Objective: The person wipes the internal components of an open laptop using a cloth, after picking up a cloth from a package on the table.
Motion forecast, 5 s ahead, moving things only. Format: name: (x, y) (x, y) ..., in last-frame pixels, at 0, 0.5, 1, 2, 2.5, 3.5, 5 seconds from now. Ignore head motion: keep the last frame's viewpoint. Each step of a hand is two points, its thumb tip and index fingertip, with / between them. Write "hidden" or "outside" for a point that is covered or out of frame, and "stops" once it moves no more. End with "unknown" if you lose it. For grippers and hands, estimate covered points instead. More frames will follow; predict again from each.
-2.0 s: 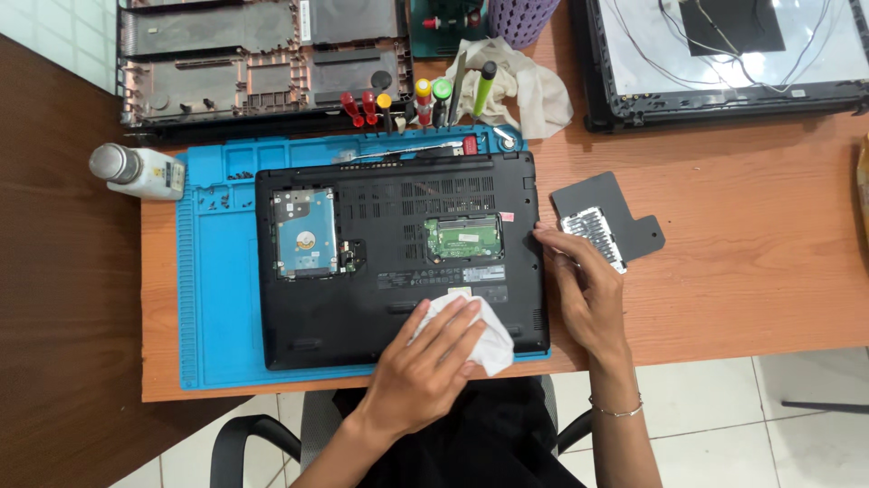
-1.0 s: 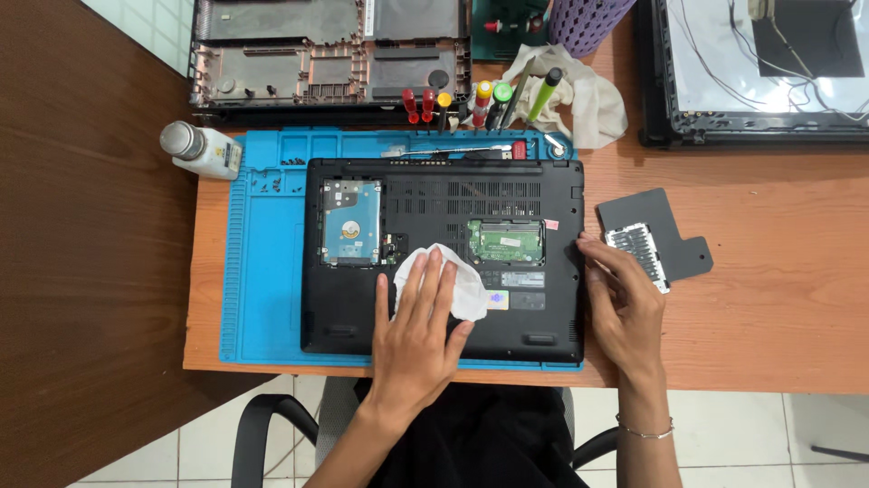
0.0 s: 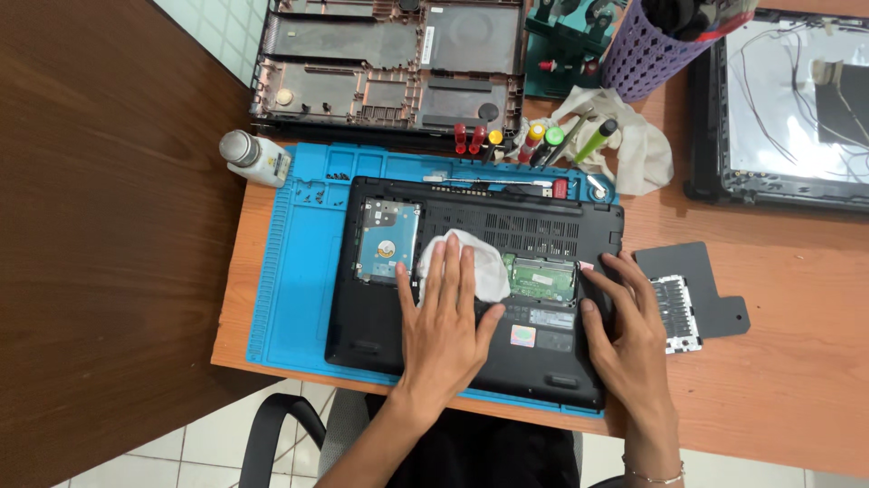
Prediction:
white wiping cloth: (463, 268) (465, 277) (449, 259) (484, 227) (504, 230) (478, 224) (545, 244)
left hand: (502, 310)/(465, 250) (504, 319)/(463, 259) (489, 295)/(447, 238) (520, 268)/(492, 207) (542, 275)/(504, 210) (506, 265)/(487, 203) (548, 284)/(569, 231)
right hand: (585, 301)/(584, 273) (582, 302)/(584, 273) (583, 303)/(583, 274) (583, 305)/(584, 276) (581, 306)/(583, 275) (608, 303)/(608, 277) (617, 300)/(614, 276)

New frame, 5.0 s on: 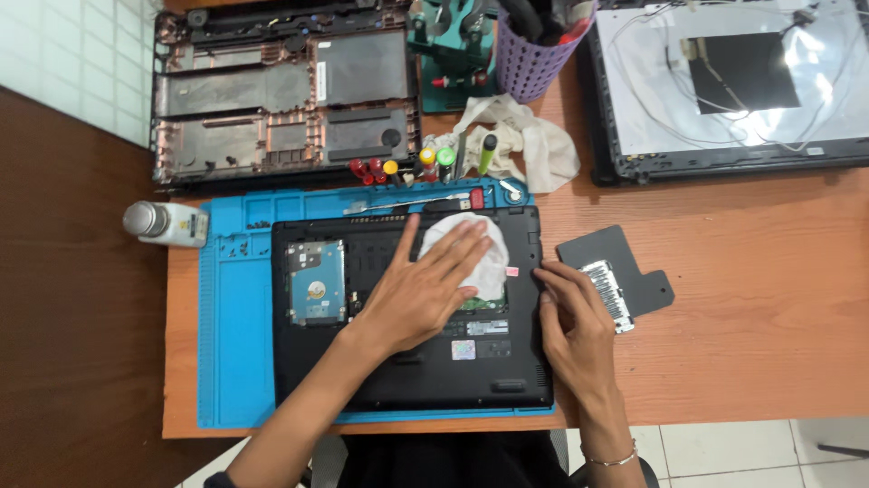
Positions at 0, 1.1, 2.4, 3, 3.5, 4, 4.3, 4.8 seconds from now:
white wiping cloth: (466, 253) (392, 366) (444, 398) (448, 414) (373, 408) (436, 405) (445, 408) (337, 404)
left hand: (477, 292)/(486, 237) (413, 399)/(408, 348) (457, 433)/(463, 390) (457, 441)/(466, 399) (396, 433)/(396, 394) (454, 441)/(460, 396) (460, 446)/(472, 400) (372, 423)/(354, 385)

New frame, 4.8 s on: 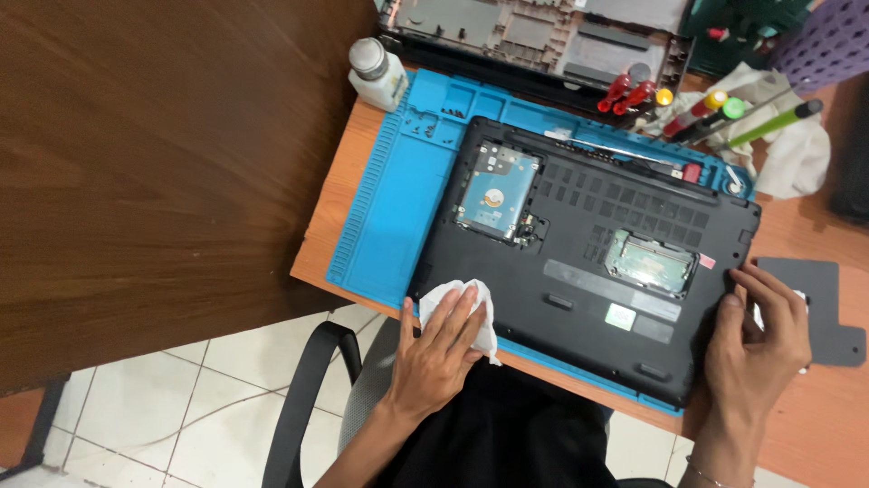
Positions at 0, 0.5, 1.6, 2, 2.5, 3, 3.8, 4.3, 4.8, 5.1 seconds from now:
white wiping cloth: (458, 317) (415, 293) (481, 275) (456, 265) (492, 277) (468, 270) (524, 293) (545, 274) (445, 279) (438, 239)
left hand: (482, 350)/(483, 308) (441, 319)/(423, 278) (496, 308)/(488, 258) (484, 299)/(468, 249) (530, 321)/(503, 258) (501, 308)/(482, 250) (555, 341)/(538, 274) (574, 327)/(558, 254) (481, 314)/(451, 260) (469, 271)/(440, 216)

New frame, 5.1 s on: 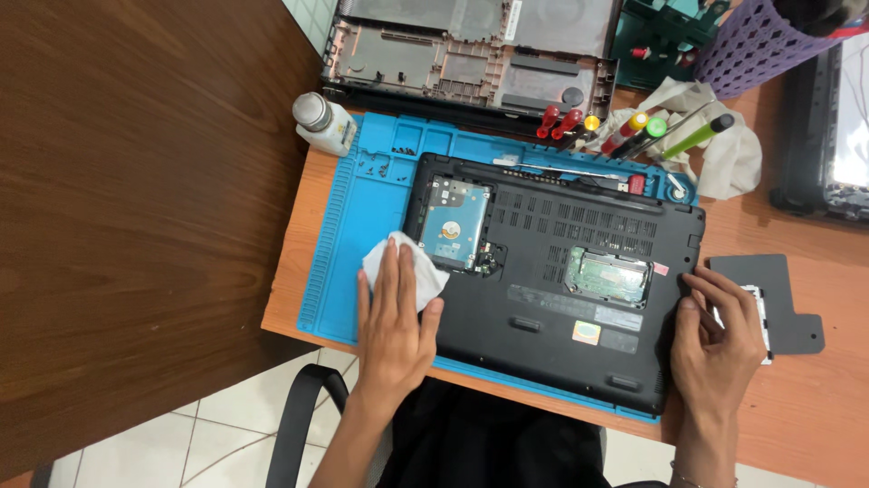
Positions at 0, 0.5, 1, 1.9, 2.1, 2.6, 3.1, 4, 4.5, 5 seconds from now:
white wiping cloth: (405, 272) (404, 276) (415, 237) (420, 192) (408, 223) (422, 188) (401, 278) (406, 275) (415, 209) (428, 172)
left hand: (439, 301)/(404, 250) (429, 306)/(404, 254) (431, 270)/(410, 217) (440, 224)/(417, 173) (434, 247)/(410, 196) (448, 221)/(423, 165) (414, 304)/(404, 259) (424, 306)/(405, 255) (443, 243)/(418, 185) (461, 200)/(434, 149)
right hand: (691, 294)/(690, 275) (672, 284)/(684, 256) stops

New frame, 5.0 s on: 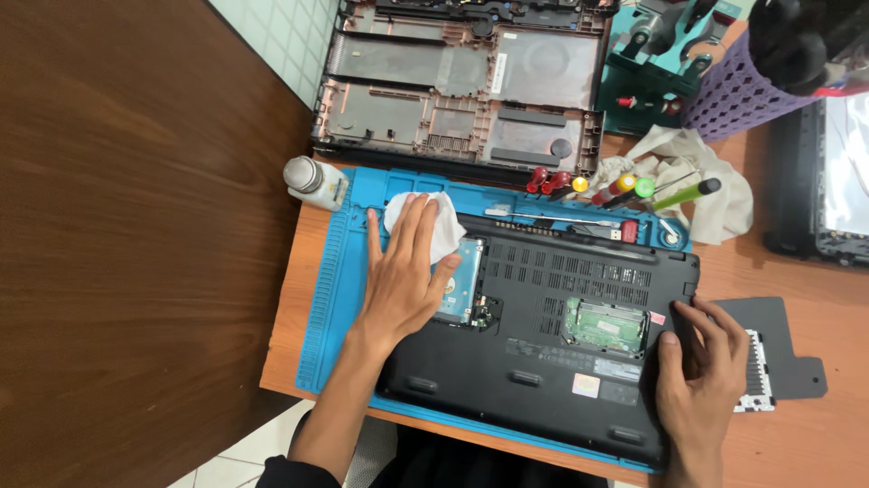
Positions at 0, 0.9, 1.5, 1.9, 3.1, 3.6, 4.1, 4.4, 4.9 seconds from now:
white wiping cloth: (424, 228) (470, 233) (511, 238) (529, 265) (508, 307) (500, 304) (499, 306) (527, 275) (544, 334)
left hand: (458, 256)/(429, 203) (498, 265)/(478, 208) (539, 274)/(517, 216) (551, 315)/(536, 246) (544, 356)/(511, 285) (538, 347)/(503, 278) (545, 352)/(502, 281) (573, 327)/(532, 253) (584, 396)/(556, 313)

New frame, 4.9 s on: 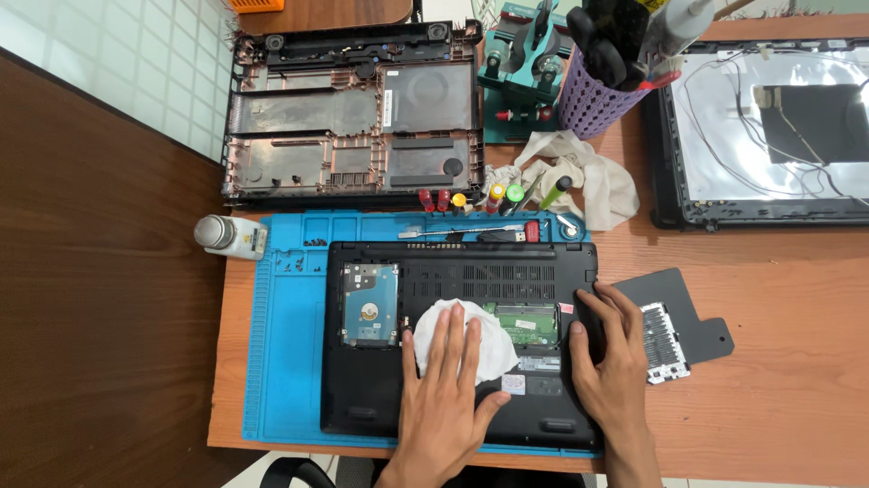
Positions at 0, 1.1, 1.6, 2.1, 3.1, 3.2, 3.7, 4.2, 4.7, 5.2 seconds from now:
white wiping cloth: (463, 340) (435, 317) (428, 299) (458, 339) (470, 354) (470, 338) (481, 286) (515, 283) (497, 281) (459, 288)
left hand: (510, 391)/(469, 318) (486, 355)/(433, 298) (484, 331)/(427, 276) (500, 387)/(470, 318) (513, 406)/(477, 333) (514, 387)/(477, 316) (528, 340)/(490, 265) (553, 342)/(529, 265) (538, 325)/(508, 258) (507, 321)/(467, 263)

